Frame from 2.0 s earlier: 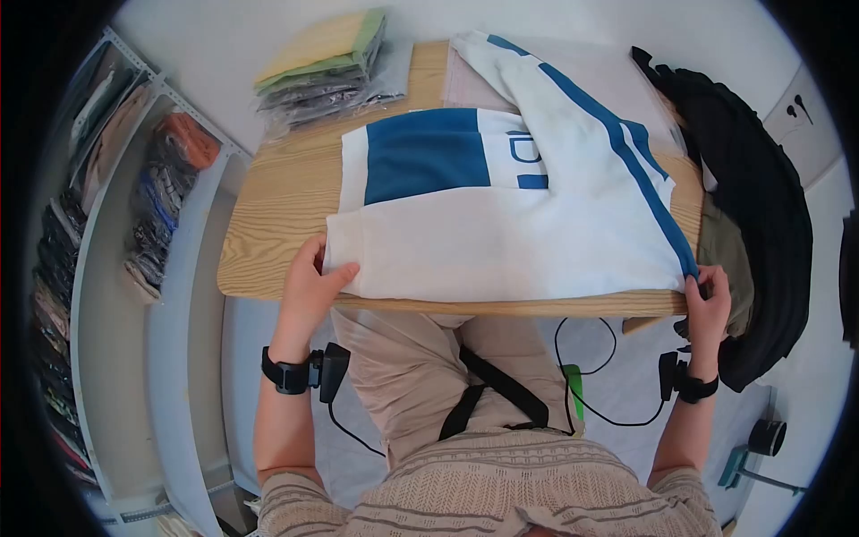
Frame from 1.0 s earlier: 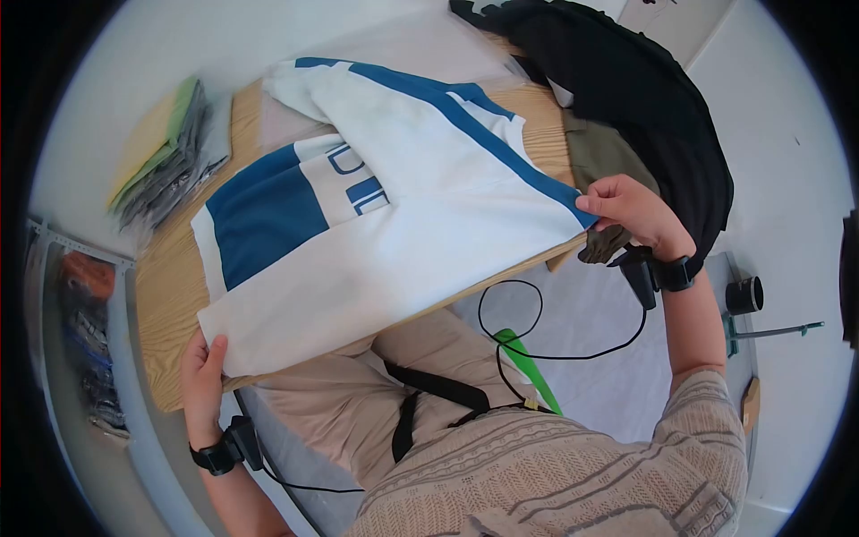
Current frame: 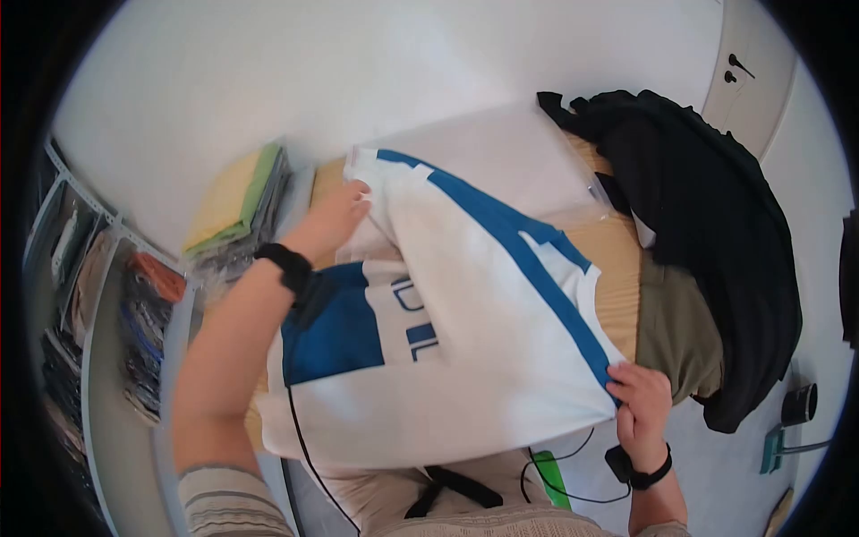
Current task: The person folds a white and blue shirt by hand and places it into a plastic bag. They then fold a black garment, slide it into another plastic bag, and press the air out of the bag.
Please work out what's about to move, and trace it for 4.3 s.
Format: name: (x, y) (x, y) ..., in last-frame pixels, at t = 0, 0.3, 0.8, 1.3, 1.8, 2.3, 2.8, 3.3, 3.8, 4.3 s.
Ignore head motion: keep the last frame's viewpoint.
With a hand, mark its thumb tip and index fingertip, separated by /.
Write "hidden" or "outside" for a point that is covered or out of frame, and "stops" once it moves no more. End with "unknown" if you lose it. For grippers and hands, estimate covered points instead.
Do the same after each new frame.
white and blue sweatshirt: (450, 336) (451, 337) (458, 343) (454, 371) (448, 364) (450, 367) (403, 369) (394, 368) (404, 355) (431, 350)
left hand: (366, 204)/(366, 194) (409, 198)/(403, 184) (367, 152)/(350, 153) (223, 396)/(223, 389) (270, 419)/(267, 411) (242, 416)/(236, 412) (244, 423)/(240, 404) (241, 414)/(235, 401) (180, 375)/(180, 355) (289, 298)/(290, 282)
right hand: (627, 402)/(615, 392) (628, 396)/(621, 395) (631, 403)/(627, 392) (624, 394)/(627, 378) (633, 400)/(638, 397) (636, 404)/(642, 401) (638, 398)/(639, 396) (635, 401)/(640, 398) (652, 331)/(644, 307) (447, 204)/(463, 182)

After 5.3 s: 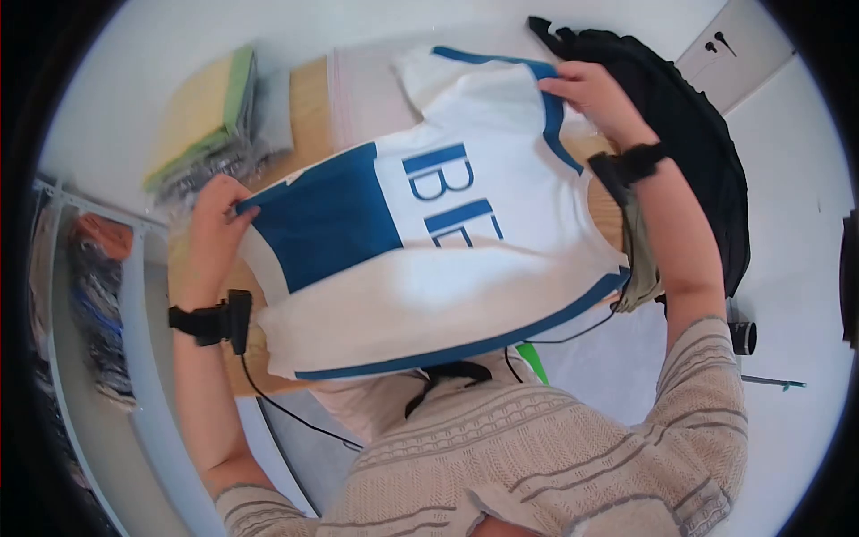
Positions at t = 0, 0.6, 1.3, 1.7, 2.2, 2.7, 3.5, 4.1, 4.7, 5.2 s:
white and blue sweatshirt: (429, 242) (452, 272) (479, 245) (485, 254) (473, 258) (431, 268) (415, 276) (409, 278) (422, 286) (534, 254)
left hand: (248, 216)/(242, 203) (247, 293)/(271, 264) (419, 222)/(464, 134) (447, 331)/(461, 308) (234, 268)/(224, 237) (244, 245)/(247, 232) (305, 312)/(305, 271) (274, 298)/(289, 298) (263, 314)/(258, 286) (477, 154)/(461, 134)
right hand: (543, 85)/(549, 94) (590, 206)/(598, 216) (533, 194)/(519, 175) (591, 225)/(564, 218) (590, 189)/(566, 178) (567, 171)/(568, 174) (453, 306)/(442, 249) (459, 314)/(444, 261) (449, 304)/(451, 245) (501, 282)/(468, 256)

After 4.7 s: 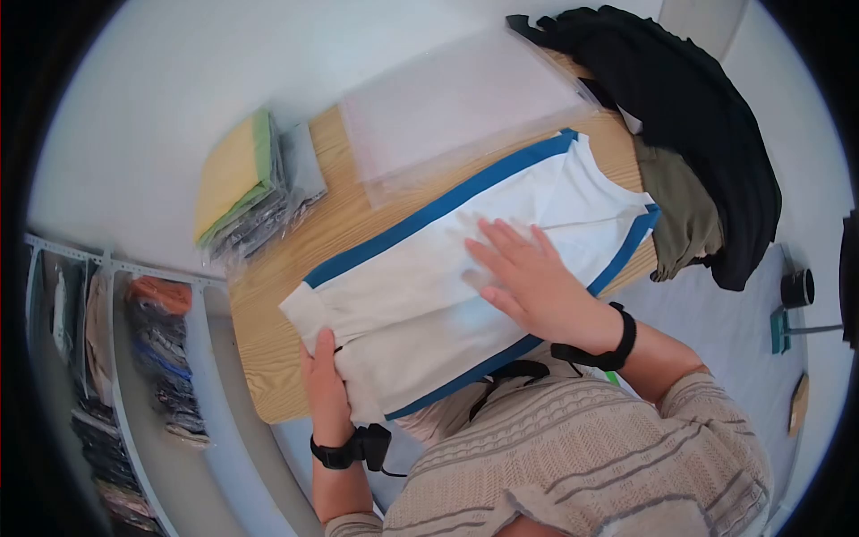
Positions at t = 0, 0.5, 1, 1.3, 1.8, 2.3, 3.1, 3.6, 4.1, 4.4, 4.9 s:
white and blue sweatshirt: (450, 282) (541, 234) (561, 222) (551, 227) (539, 228) (544, 230) (536, 228) (530, 228) (532, 224) (528, 225) (525, 239)
left hand: (321, 332)/(315, 311) (461, 159)/(452, 146) (555, 268)/(548, 215) (556, 274)/(550, 223) (564, 284)/(567, 232) (515, 254)/(508, 212) (488, 171)/(483, 177) (456, 190)/(451, 192) (438, 221)/(435, 206) (514, 283)/(519, 238) (520, 335)/(538, 291)
right hand: (484, 298)/(475, 245) (525, 268)/(495, 253) (576, 218)/(548, 211) (625, 215)/(607, 210) (614, 208)/(631, 195) (629, 207)/(628, 178) (622, 278)/(579, 249) (620, 276)/(577, 248) (620, 274)/(577, 248) (621, 273)/(576, 248) (603, 279)/(586, 239)

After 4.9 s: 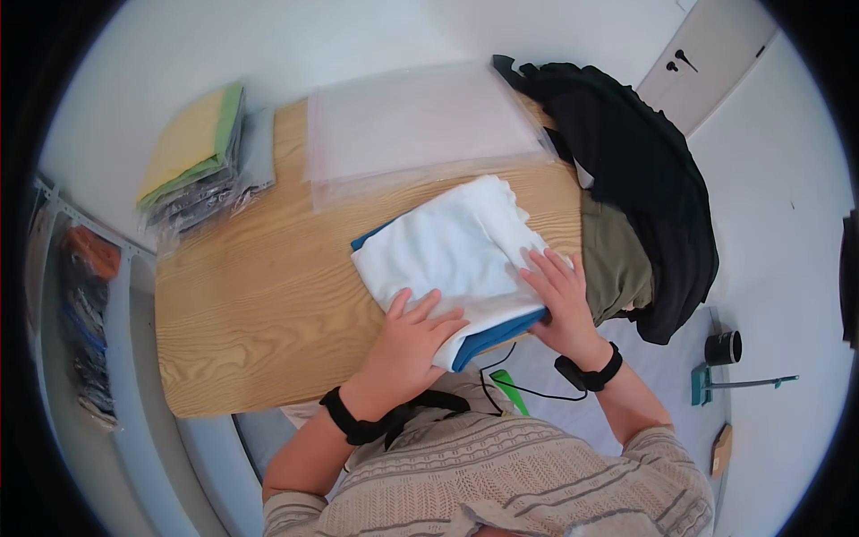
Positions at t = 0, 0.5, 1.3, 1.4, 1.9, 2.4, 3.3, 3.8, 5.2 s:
white and blue sweatshirt: (459, 268) (440, 278) (441, 293) (440, 290) (572, 250) (567, 255) (569, 254) (579, 269) (475, 294)
clear plastic bag: hidden hidden hidden hidden (416, 115) (429, 119) (442, 193) (436, 223) (377, 210)
left hand: (443, 361)/(466, 320) (394, 285)/(395, 280) (402, 280)/(404, 270) (376, 277)/(385, 257) (327, 185)/(333, 163) (338, 180)/(338, 182) (381, 261)/(376, 233) (395, 310)/(383, 271) (359, 300)/(378, 234)
right hand: (530, 318)/(520, 276) (494, 270)/(482, 249) (484, 301)/(459, 274) (489, 307)/(466, 276) (595, 255)/(573, 235) (588, 255)/(565, 241) (592, 256)/(566, 241) (597, 269)/(573, 254) (498, 328)/(490, 299)

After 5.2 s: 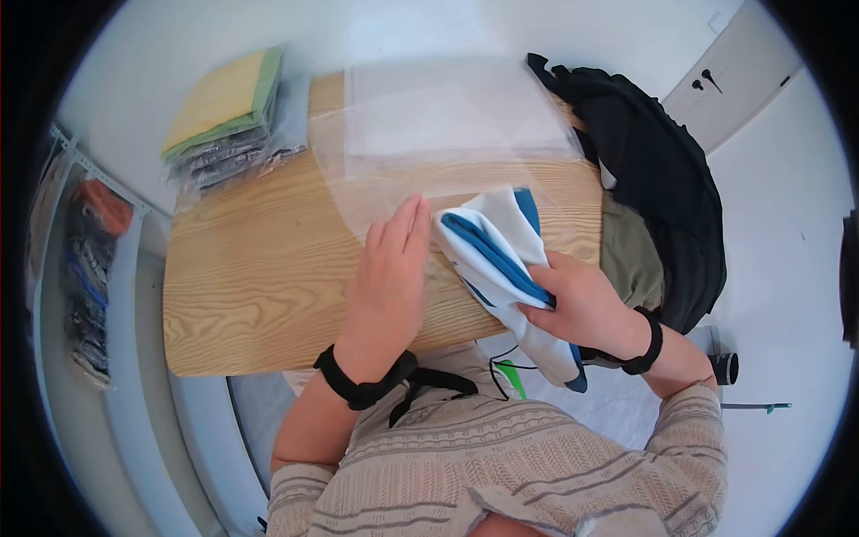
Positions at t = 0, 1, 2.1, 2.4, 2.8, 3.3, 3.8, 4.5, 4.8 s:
white and blue sweatshirt: (507, 275) (467, 226) (454, 231) (454, 239) (444, 234) (435, 215) (429, 215) (468, 198) (475, 179)
clear plastic bag: (423, 181) (388, 188) (432, 204) (440, 225) (431, 223) (439, 223) (438, 223) (467, 237) (468, 229)
left hand: (395, 268)/(423, 203) (487, 288)/(505, 236) (452, 338)/(451, 311) (422, 346)/(407, 326) (412, 349)/(403, 327) (418, 350)/(408, 321) (431, 370)/(436, 341) (436, 376)/(450, 358) (434, 381)/(451, 367)
right hand: (527, 311)/(522, 281) (501, 264)/(497, 246) (511, 222)/(519, 184) (516, 221)/(504, 224) (491, 250)/(460, 239) (469, 240)/(430, 225) (432, 257)/(415, 245) (444, 238)/(422, 235) (464, 205)/(441, 189)

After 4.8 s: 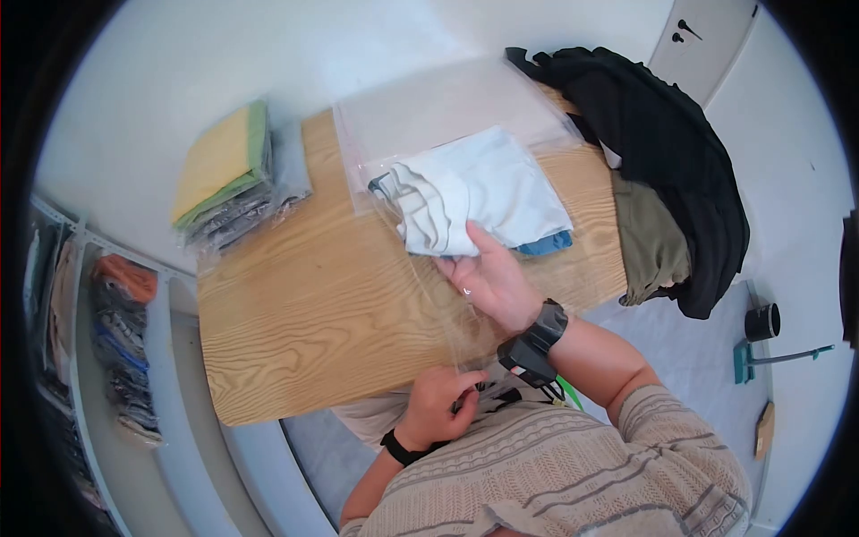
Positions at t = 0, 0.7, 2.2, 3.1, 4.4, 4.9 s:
white and blue sweatshirt: (472, 195) (458, 210) (502, 231) stops
clear plastic bag: (481, 242) (476, 252) (479, 271) (474, 277) (479, 288) (480, 268)
left hand: (473, 394)/(487, 378) (470, 391)/(486, 377) (381, 372)/(379, 337) (398, 362)/(406, 328) (394, 360)/(403, 344) (379, 323)/(383, 334)
right hand: (471, 220)/(446, 208) (492, 219)/(476, 211) (603, 288)/(599, 257) (527, 291)/(497, 257) (579, 306)/(572, 286) (585, 280)/(576, 285)

